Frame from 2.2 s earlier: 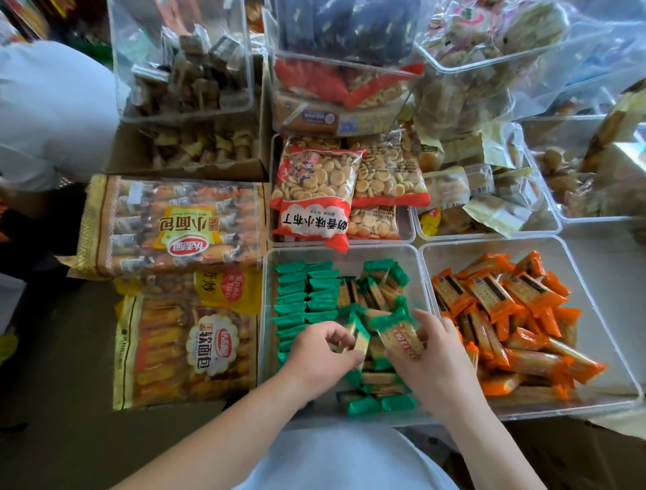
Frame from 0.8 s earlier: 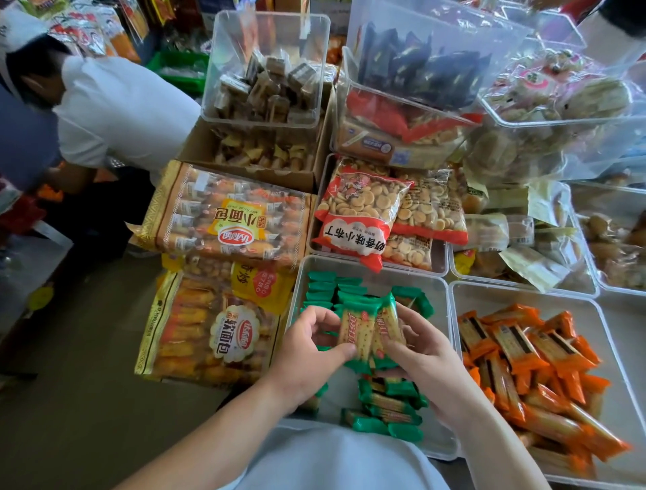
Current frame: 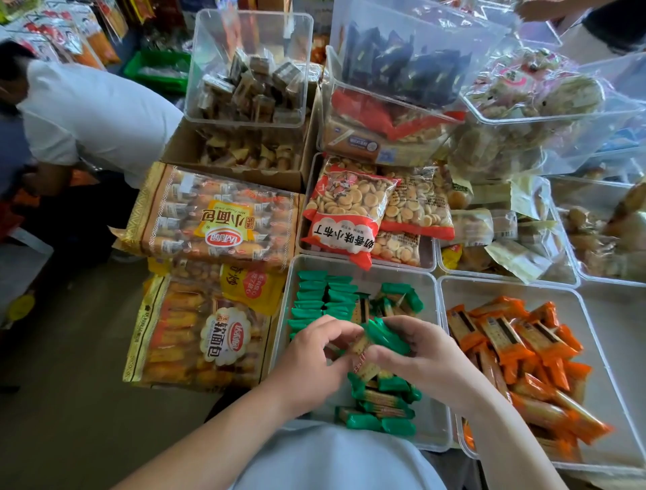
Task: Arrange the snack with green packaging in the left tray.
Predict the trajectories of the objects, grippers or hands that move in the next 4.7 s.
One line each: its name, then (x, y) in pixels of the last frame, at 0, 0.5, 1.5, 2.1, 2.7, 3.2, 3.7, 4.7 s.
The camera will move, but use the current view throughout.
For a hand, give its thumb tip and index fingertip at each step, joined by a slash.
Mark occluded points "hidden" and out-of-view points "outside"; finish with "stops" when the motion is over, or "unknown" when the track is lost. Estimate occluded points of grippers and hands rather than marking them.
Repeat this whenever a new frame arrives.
green snack packet: (365, 354) (338, 355) (340, 358) (340, 358) (340, 358) hidden hidden hidden
green snack packet: (388, 338) (345, 344) (339, 339) (339, 339) (339, 339) hidden hidden hidden
green snack packet: hidden hidden hidden (360, 418) (347, 398) (333, 369) (338, 360) (335, 372)
green snack packet: hidden hidden hidden (386, 410) (396, 423) (385, 385) (383, 370) (338, 358)
left hand: (360, 353)/(366, 331) (307, 343)/(307, 319) (363, 410)/(366, 403) (360, 413)/(360, 404) (339, 394)/(346, 375) (320, 363)/(318, 332) (327, 343)/(333, 325) (293, 364)/(297, 347)
right hand: (367, 349)/(373, 327) (334, 368)/(338, 336) (365, 366)/(358, 337) (379, 365)/(370, 350) (391, 450)/(379, 432) (401, 368)/(395, 335) (394, 347)/(386, 330) (330, 383)/(333, 352)

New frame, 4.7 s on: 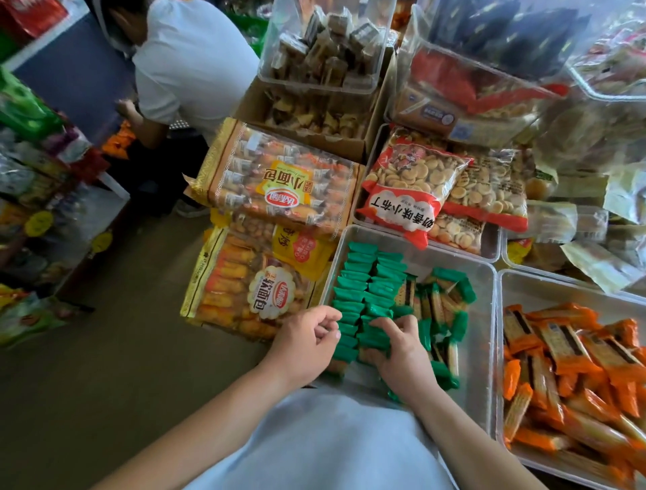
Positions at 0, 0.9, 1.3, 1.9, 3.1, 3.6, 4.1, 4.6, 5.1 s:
green snack packet: hidden (427, 404) (420, 407) (401, 365) (376, 371) (363, 366) (367, 366) stops
left hand: (335, 328)/(340, 313) (427, 399)/(420, 384) (429, 423)/(412, 409) (381, 349)/(390, 348) (343, 334)/(354, 308) (349, 353)/(356, 341) (356, 331)/(366, 322) (400, 325)/(403, 316) (390, 301)/(391, 291)
right hand: (366, 355)/(373, 326) (459, 394)/(459, 379) (462, 398)/(456, 380) (426, 368)/(422, 349) (381, 373)/(382, 358) (380, 362)/(398, 357) (386, 357)/(395, 353) (431, 343)/(436, 332) (402, 316)/(404, 279)

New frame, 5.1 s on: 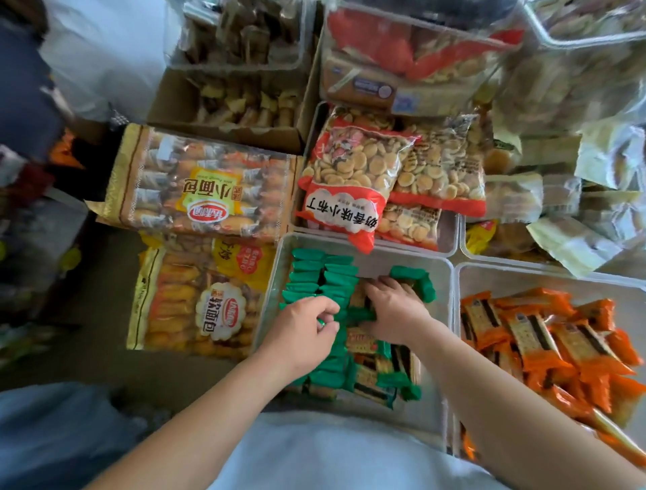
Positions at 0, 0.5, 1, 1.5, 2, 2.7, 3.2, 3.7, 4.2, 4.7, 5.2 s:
green snack packet: hidden hidden hidden (381, 317) (348, 330) (354, 343) (348, 347) (360, 345) (372, 337) (368, 319) (361, 309)
green snack packet: hidden (413, 290) (404, 289) (395, 288) (401, 326) (395, 332) (407, 348) (379, 377) (388, 345) (386, 332) (384, 327)
left hand: (333, 318)/(337, 304) (348, 329)/(352, 317) (372, 347)/(381, 314) (369, 325)/(370, 328) (334, 328)/(328, 306) (346, 349)/(346, 326) (333, 357)/(360, 317) (376, 349)/(379, 307) (387, 359)/(379, 327) (372, 329)/(368, 291) (352, 308)/(363, 293)
right hand: (357, 323)/(361, 279) (365, 342)/(368, 314) (412, 312)/(402, 296) (403, 302)/(407, 295) (411, 332)/(418, 316) (413, 347)/(410, 326) (416, 344)/(422, 317) (380, 325)/(372, 321) (392, 317)/(387, 295) (399, 327)/(385, 294) (408, 314)/(388, 272)

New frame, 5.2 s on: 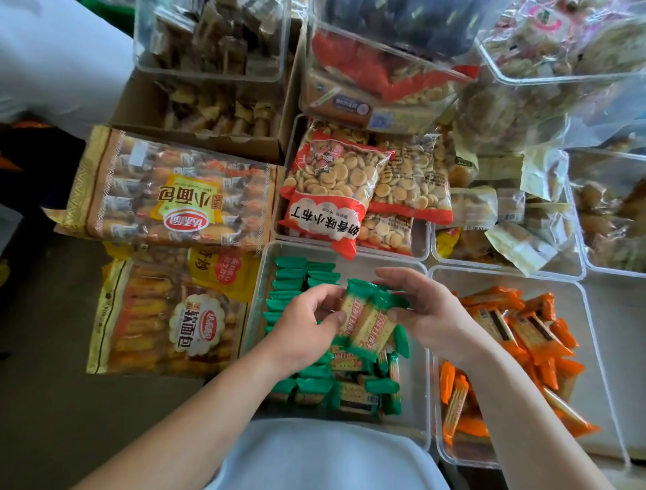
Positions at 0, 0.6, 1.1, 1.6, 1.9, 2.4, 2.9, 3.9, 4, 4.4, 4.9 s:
green snack packet: (352, 312) (368, 290) (356, 284) (356, 271) stops
green snack packet: (374, 328) (371, 306) (353, 295) (353, 287) (350, 289) (354, 286) stops
green snack packet: (348, 361) (348, 361) (348, 361) (348, 361) (348, 361) (348, 361) (348, 353) (348, 334) (343, 333) (322, 324) (342, 351)
green snack packet: hidden hidden hidden hidden hidden hidden hidden (373, 366) (368, 365) (368, 348) (373, 352)
left hand: (342, 312)/(352, 297) (314, 306)/(325, 286) (309, 308)/(319, 290) (314, 311)/(323, 293) (319, 315)/(328, 298) (317, 315)/(324, 298) (361, 348)/(360, 337) (351, 325)/(344, 315) (341, 324)/(339, 309) (312, 325)/(319, 296) (328, 339)/(349, 321)
right hand: (394, 315)/(376, 276) (382, 293)/(376, 265) (365, 305)/(361, 270) (358, 289)/(375, 271) (358, 287)/(366, 277) (367, 282)/(374, 273) (403, 305)/(404, 301) (373, 387)/(365, 355) (375, 381)/(363, 356) (387, 324)/(381, 313) (385, 318)/(375, 321)

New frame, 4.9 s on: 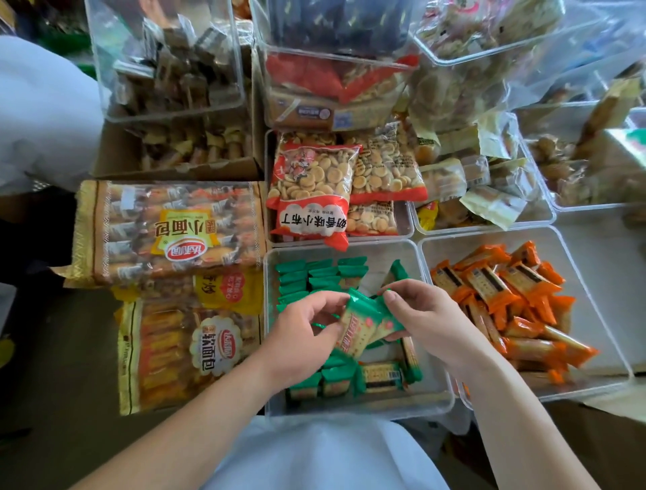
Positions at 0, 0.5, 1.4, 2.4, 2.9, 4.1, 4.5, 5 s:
green snack packet: (355, 329) (440, 336) (439, 337) (353, 299) (352, 294) stops
green snack packet: (383, 323) (464, 321) (466, 330) (358, 281) stops
green snack packet: hidden (367, 304) (386, 334) (308, 298) (308, 297) (455, 350) (470, 378) (437, 351)
green snack packet: hidden hidden hidden (365, 329) (365, 329) (393, 335) (386, 348) (391, 329)
left hand: (340, 323)/(355, 301) (392, 327)/(379, 311) (388, 337)/(393, 299) (303, 304)/(300, 290) (301, 303)/(298, 286) (393, 344)/(381, 324) (378, 350)/(373, 336) (390, 328)/(373, 330)
right hand: (385, 291)/(378, 296) (442, 325)/(459, 302) (442, 338)/(457, 313) (352, 297)/(354, 270) (358, 299)/(362, 271) (461, 345)/(468, 334) (474, 375)/(480, 363) (444, 343)/(451, 336)

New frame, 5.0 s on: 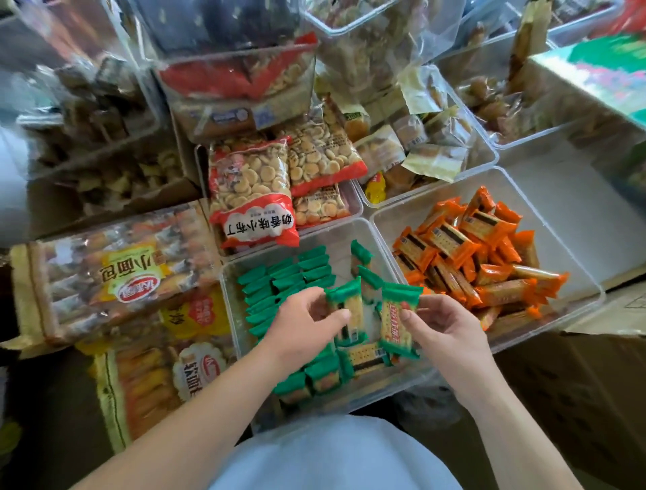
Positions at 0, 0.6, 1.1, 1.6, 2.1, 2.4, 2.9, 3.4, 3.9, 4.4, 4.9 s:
green snack packet: (399, 320) (335, 309) (346, 309) (329, 302) (322, 307) (322, 307) (322, 307) hidden hidden hidden hidden
green snack packet: (348, 312) (315, 308) (348, 287) (330, 288) (320, 291) (320, 291) (320, 291) hidden hidden hidden hidden
green snack packet: (364, 357) (364, 357) (364, 357) (364, 357) (364, 357) (381, 355) (382, 358) (361, 309) (375, 338) (358, 310) (377, 306)
orange snack packet: hidden hidden hidden hidden hidden hidden hidden (346, 308) (347, 316) (375, 308) (424, 307)
left hand: (349, 310)/(334, 317) (331, 333)/(310, 301) (312, 320)/(303, 297) (287, 329)/(283, 303) (316, 338)/(317, 314) (374, 363)/(371, 356) (375, 367)/(371, 351) (371, 338)/(357, 311) (361, 335)/(351, 313) (384, 329)/(374, 303) (396, 311)/(390, 301)
right hand: (403, 311)/(409, 302) (349, 289)/(341, 286) (342, 305)/(348, 282) (334, 307)/(338, 276) (343, 298)/(343, 270) (404, 318)/(397, 298) (415, 318)/(406, 303) (362, 318)/(360, 291) (370, 322)/(374, 307) (364, 299)/(375, 293) (418, 293)/(411, 281)

